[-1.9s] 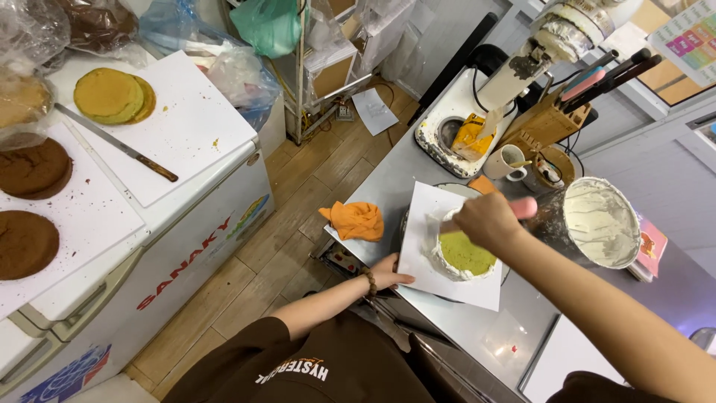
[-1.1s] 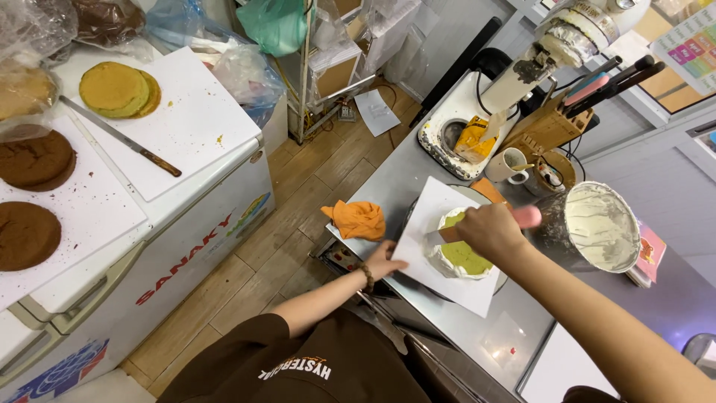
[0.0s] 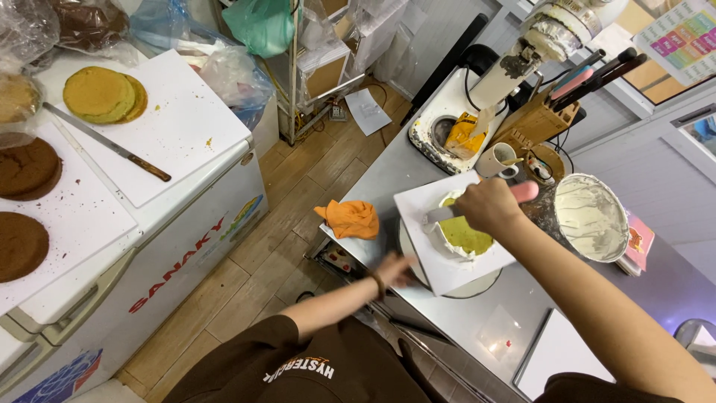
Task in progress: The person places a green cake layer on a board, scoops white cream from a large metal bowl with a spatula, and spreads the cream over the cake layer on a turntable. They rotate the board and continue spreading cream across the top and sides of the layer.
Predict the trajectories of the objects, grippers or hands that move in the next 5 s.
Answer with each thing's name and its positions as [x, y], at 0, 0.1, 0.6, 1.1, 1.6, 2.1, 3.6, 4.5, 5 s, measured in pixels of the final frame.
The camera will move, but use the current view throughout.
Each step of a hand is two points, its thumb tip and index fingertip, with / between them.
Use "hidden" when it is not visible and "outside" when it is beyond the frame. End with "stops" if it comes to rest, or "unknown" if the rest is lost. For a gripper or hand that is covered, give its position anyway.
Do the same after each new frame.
metal icing spatula with pink handle: [456, 209] [459, 220] [472, 239] [469, 238] [443, 233] [469, 254] [628, 233] [597, 215] [582, 217]
green cake layer with cream on white square board: [458, 229] [459, 229] [471, 241] [466, 261] [446, 254] [455, 232] [441, 220] [427, 226] [433, 228]
round cake turntable: [451, 249] [448, 247] [449, 225] [449, 225] [455, 225] [451, 224] [462, 230] stops
left hand: [414, 257]/[395, 252] [427, 283]/[416, 268] [401, 212]/[395, 217] [413, 255]/[408, 247] [406, 294]/[406, 298] [389, 224]/[386, 226] [404, 241]/[385, 224] [390, 246]/[373, 232] [393, 245]/[376, 230]
right hand: [474, 210]/[470, 209] [474, 216]/[477, 218] [491, 238]/[492, 240] [480, 239]/[481, 240] [455, 237]/[458, 239] [481, 253]/[483, 255] [653, 238]/[650, 240] [607, 215]/[601, 216] [589, 217]/[582, 217]

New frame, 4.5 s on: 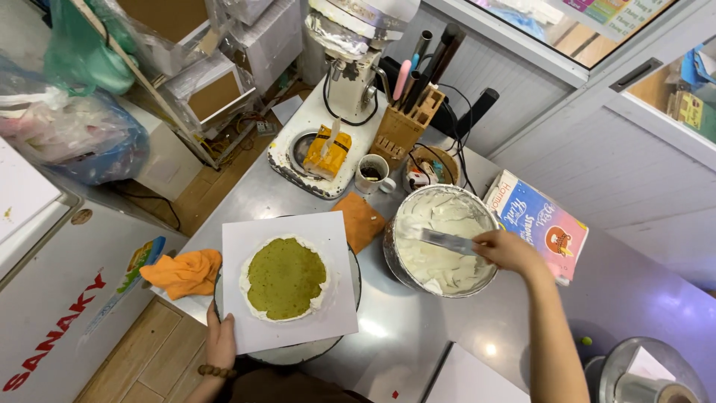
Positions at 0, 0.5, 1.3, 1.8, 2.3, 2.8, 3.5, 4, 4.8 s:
metal icing spatula with pink handle: [468, 246] [449, 251] [321, 311] [465, 289] [485, 265] [470, 254] [459, 254] [336, 309] [350, 338]
green cake layer with cream on white square board: [288, 279] [290, 281] [304, 273] [300, 270] [292, 271] [292, 273] [292, 273] [311, 276] [325, 285]
left hand: [228, 315]/[216, 298] [229, 315]/[216, 297] [240, 288]/[233, 271] [235, 284]/[231, 267] [226, 290]/[218, 272] [226, 294]/[216, 279] [224, 294]/[216, 278] [244, 278]/[242, 262] [267, 270]/[265, 252]
right hand: [474, 248]/[475, 246] [453, 253]/[453, 250] [339, 344]/[334, 322] [488, 323]/[485, 310] [501, 278]/[499, 278] [458, 265]/[465, 256] [463, 271]/[472, 251] [359, 343]/[352, 321] [358, 371]/[363, 353]

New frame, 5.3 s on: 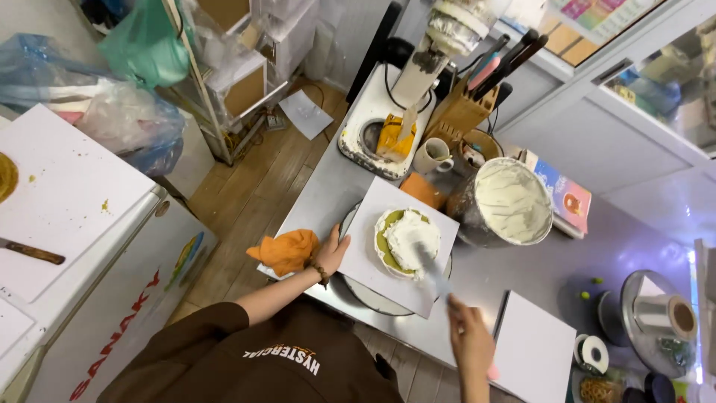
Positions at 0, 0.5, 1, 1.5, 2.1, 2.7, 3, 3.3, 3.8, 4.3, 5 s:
metal icing spatula with pink handle: [439, 283] [446, 275] [437, 278] [420, 300] [474, 313] [423, 312] [421, 321] [428, 315] [418, 322] [445, 327] [437, 323]
green cake layer with cream on white square board: [403, 244] [406, 247] [405, 249] [404, 249] [403, 247] [390, 253] [390, 253] [388, 255] [397, 258] [393, 263] [401, 260]
left hand: [347, 240]/[337, 225] [352, 237]/[342, 222] [351, 239]/[343, 224] [349, 239]/[340, 224] [347, 243]/[337, 228] [346, 276]/[335, 256] [294, 232]/[319, 236] [298, 238]/[324, 243] [315, 248]/[338, 260] [293, 234]/[329, 240] [299, 239]/[325, 248]
right hand: [449, 317]/[451, 305] [451, 300]/[456, 290] [436, 303]/[440, 289] [431, 325]/[433, 311] [468, 345]/[471, 331] [432, 341]/[435, 326] [420, 351]/[426, 336] [422, 345]/[430, 331] [426, 360]/[431, 345] [446, 358]/[452, 343] [441, 354]/[448, 341]

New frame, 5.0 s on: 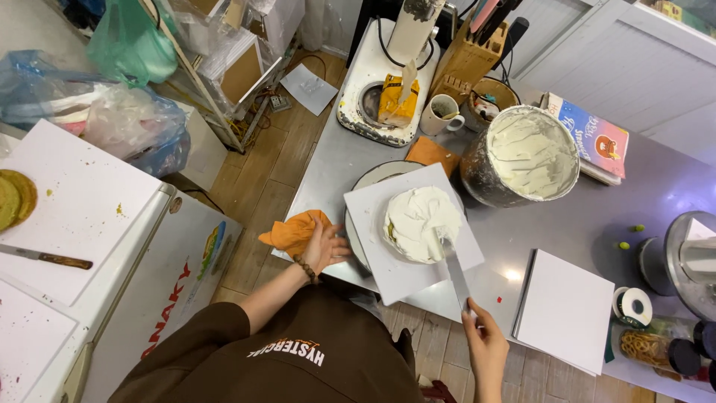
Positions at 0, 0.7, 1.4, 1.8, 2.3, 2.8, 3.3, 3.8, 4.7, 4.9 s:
metal icing spatula with pink handle: [460, 287] [475, 289] [463, 286] [454, 278] [452, 276] [452, 274] [454, 270] [455, 264] [463, 256] [462, 277]
green cake layer with cream on white square board: [418, 228] [421, 221] [419, 218] [411, 214] [403, 221] [401, 230] [406, 229] [403, 227] [406, 249] [408, 246]
round cake turntable: [406, 221] [407, 226] [405, 228] [407, 231] [409, 232] [402, 216] [393, 223] [401, 225] [399, 241] [401, 240]
left hand: [313, 218]/[341, 224] [316, 220]/[344, 229] [327, 227]/[352, 242] [297, 207]/[338, 213] [296, 207]/[338, 212] [317, 231]/[345, 242] [367, 269]/[353, 256] [345, 241]/[344, 240] [332, 258]/[332, 242] [347, 248]/[332, 233]
right hand: [465, 318]/[472, 303] [468, 319]/[478, 304] [455, 310]/[463, 297] [451, 302]/[457, 290] [448, 302]/[454, 290] [457, 304]/[461, 289] [462, 297]/[468, 281] [461, 289]/[464, 274] [469, 280]/[466, 260] [464, 294]/[465, 269]

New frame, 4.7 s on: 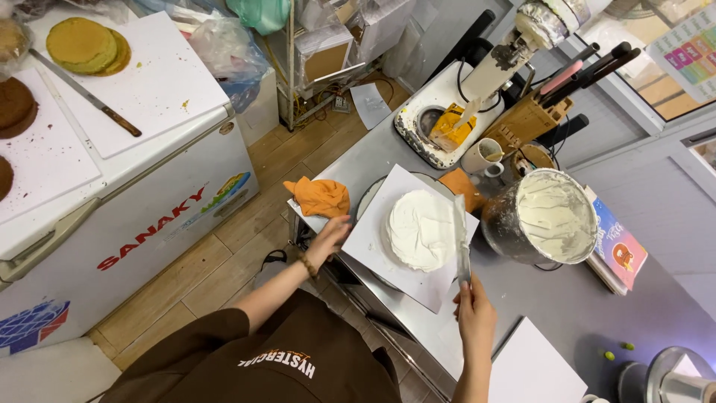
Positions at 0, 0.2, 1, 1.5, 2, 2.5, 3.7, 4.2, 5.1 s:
metal icing spatula with pink handle: [464, 263] [457, 279] [428, 306] [428, 307] [428, 305] [428, 305] [438, 319] [448, 308] [424, 271]
green cake layer with cream on white square board: [417, 233] [419, 234] [424, 222] [424, 222] [424, 222] [424, 222] [424, 222] [424, 222] [415, 211]
crumpled orange cloth: [320, 197] [320, 197] [320, 197] [320, 197] [320, 197] [320, 197] [328, 197] [333, 191] [323, 183]
left hand: [343, 225]/[346, 216] [359, 224]/[349, 210] [326, 221]/[349, 240] [325, 218]/[347, 234] [325, 218]/[348, 234] [327, 220]/[352, 235] [341, 185]/[342, 191] [327, 203]/[317, 196] [328, 192]/[350, 219]
right hand: [462, 285]/[466, 269] [455, 293]/[463, 275] [430, 329]/[440, 311] [430, 329]/[440, 310] [430, 328]/[441, 309] [428, 326]/[441, 308] [437, 341]/[448, 320] [445, 338]/[456, 317] [431, 305]/[437, 288]

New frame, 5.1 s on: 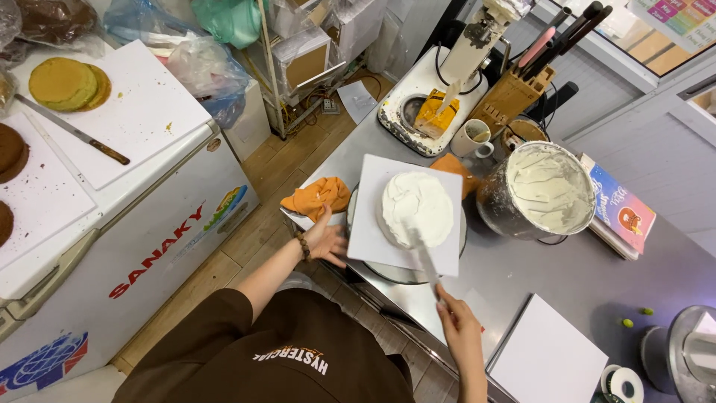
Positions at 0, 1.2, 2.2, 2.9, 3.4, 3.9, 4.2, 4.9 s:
metal icing spatula with pink handle: [430, 271] [438, 262] [429, 264] [430, 256] [424, 259] [433, 248] [555, 211] [555, 244]
left hand: [325, 202]/[352, 226] [320, 202]/[344, 226] [304, 190]/[344, 202] [324, 214]/[358, 234] [323, 219]/[368, 237] [313, 205]/[354, 217] [329, 224]/[368, 240] [329, 228]/[362, 240]
right hand: [441, 305]/[446, 286] [441, 300]/[447, 285] [430, 300]/[437, 283] [430, 290]/[437, 273] [424, 294]/[430, 278] [439, 278]/[440, 260] [538, 232]/[555, 221] [552, 251]/[542, 252]

